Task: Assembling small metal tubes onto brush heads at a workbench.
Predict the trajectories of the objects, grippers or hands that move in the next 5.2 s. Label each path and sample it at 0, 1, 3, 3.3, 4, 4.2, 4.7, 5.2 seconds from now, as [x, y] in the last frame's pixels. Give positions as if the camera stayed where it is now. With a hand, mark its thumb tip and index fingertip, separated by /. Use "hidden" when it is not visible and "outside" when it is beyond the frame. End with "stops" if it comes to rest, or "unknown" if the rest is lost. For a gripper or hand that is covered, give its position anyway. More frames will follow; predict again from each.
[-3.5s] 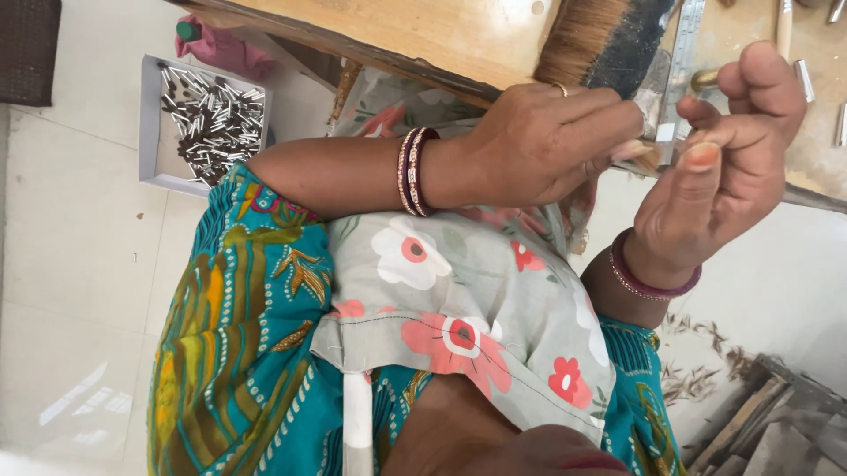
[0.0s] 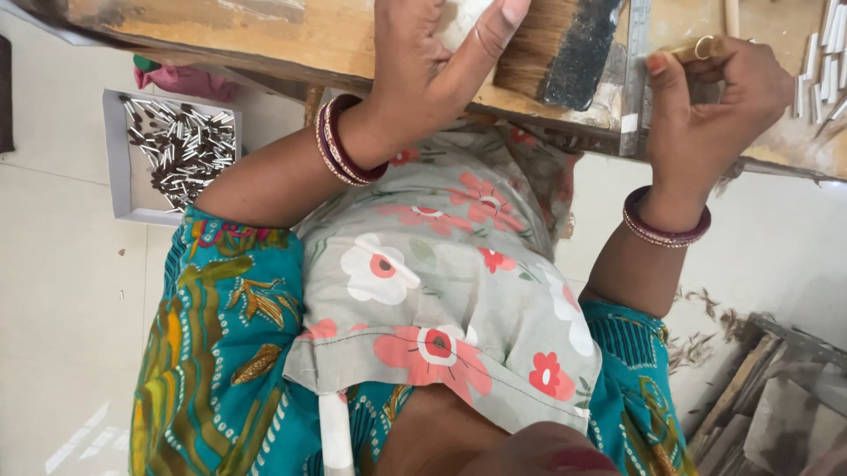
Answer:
small silver ferrule: hidden hidden hidden hidden [621, 107] [610, 114] [610, 111] [605, 120]
brass tube: [688, 53] [642, 26] stops
small tuft of brown bristles: hidden hidden hidden hidden hidden hidden [658, 117] [679, 150]
right hand: [649, 62]/[687, 60] [742, 128]/[713, 132] [726, 106]/[721, 101] [690, 101]/[694, 76] [647, 126]/[668, 105] [619, 132]/[647, 104] [658, 150]/[695, 103] [595, 229]/[711, 100]

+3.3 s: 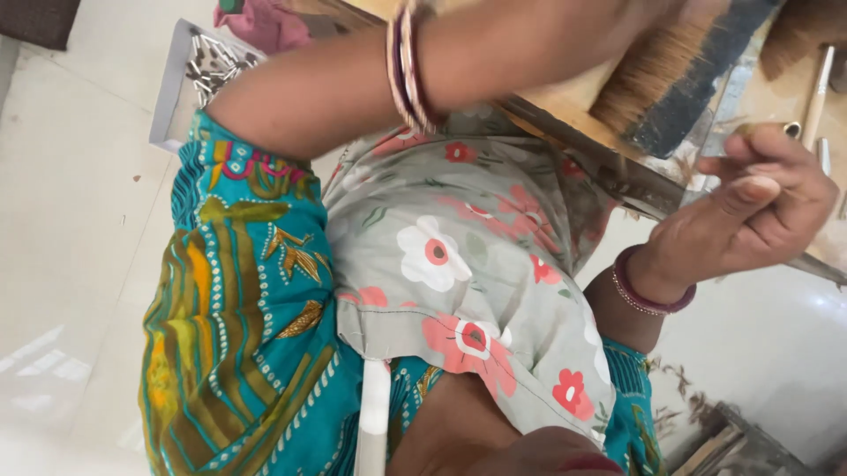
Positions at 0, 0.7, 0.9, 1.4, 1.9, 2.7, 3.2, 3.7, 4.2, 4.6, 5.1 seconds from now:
small silver ferrule: hidden [701, 180] [689, 184] [692, 181] [692, 188] [686, 139] [663, 54] [681, 50] [694, 123] [668, 190] [660, 194]
metal-tipped wooden stick: [817, 99] [817, 99] [817, 99] [817, 99] [817, 99] [817, 99] [810, 147] [685, 163] [806, 114] [787, 116] [787, 116]
small tuft of brown bristles: hidden hidden hidden [718, 196] [751, 231] hidden hidden hidden hidden hidden hidden
left hand: [683, 88]/[726, 49] [655, 173]/[709, 149] [647, 175]/[693, 157] [657, 174]/[696, 156] [682, 207]/[702, 176] [672, 148]/[678, 131] [659, 77]/[648, 80] [670, 82]/[667, 79] [679, 145]/[665, 138] [677, 168]/[672, 157] [677, 154]/[659, 157]
right hand: [764, 191]/[761, 169] [723, 203]/[734, 188] [699, 202]/[718, 183] [716, 225]/[750, 191] [648, 283]/[784, 195] [667, 177]/[687, 167] [790, 179]/[799, 190] [684, 180]/[699, 186] [721, 183]/[758, 162] [647, 199]/[664, 174] [641, 221]/[655, 201]

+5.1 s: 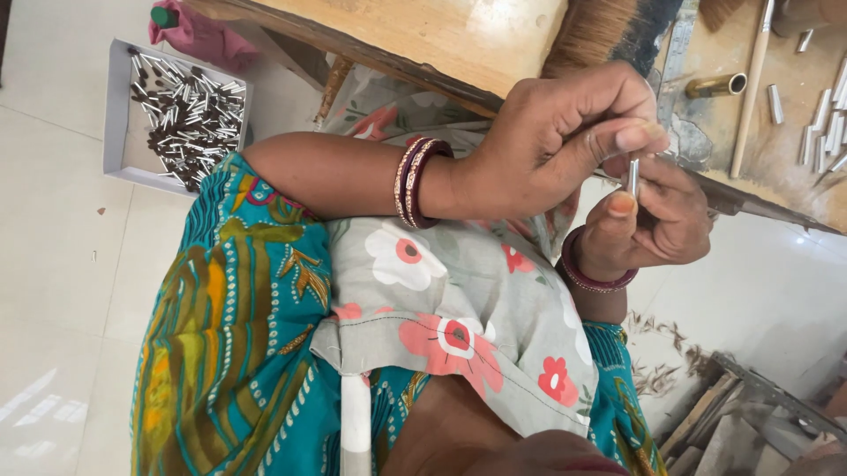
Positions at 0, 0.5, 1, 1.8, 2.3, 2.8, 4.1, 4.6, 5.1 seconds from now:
small silver ferrule: [633, 176] [657, 172] [669, 200] hidden hidden hidden hidden hidden hidden
small tuft of brown bristles: hidden [679, 153] [679, 178] hidden hidden hidden hidden hidden hidden
left hand: [645, 135]/[628, 138] [646, 193]/[639, 174] [578, 212]/[566, 197] [578, 97]/[592, 62] [575, 92]/outside [550, 92]/[595, 23] [636, 159]/[647, 127] [651, 161]/[662, 137] [642, 207]/[724, 120]
right hand: [616, 205]/[630, 181] [606, 214]/[632, 193] [667, 215]/[679, 207] [748, 123]/[731, 129] [578, 135]/[614, 128] [590, 111]/[608, 98] [651, 163]/[672, 147] [637, 217]/[708, 144] [785, 123]/[775, 125]

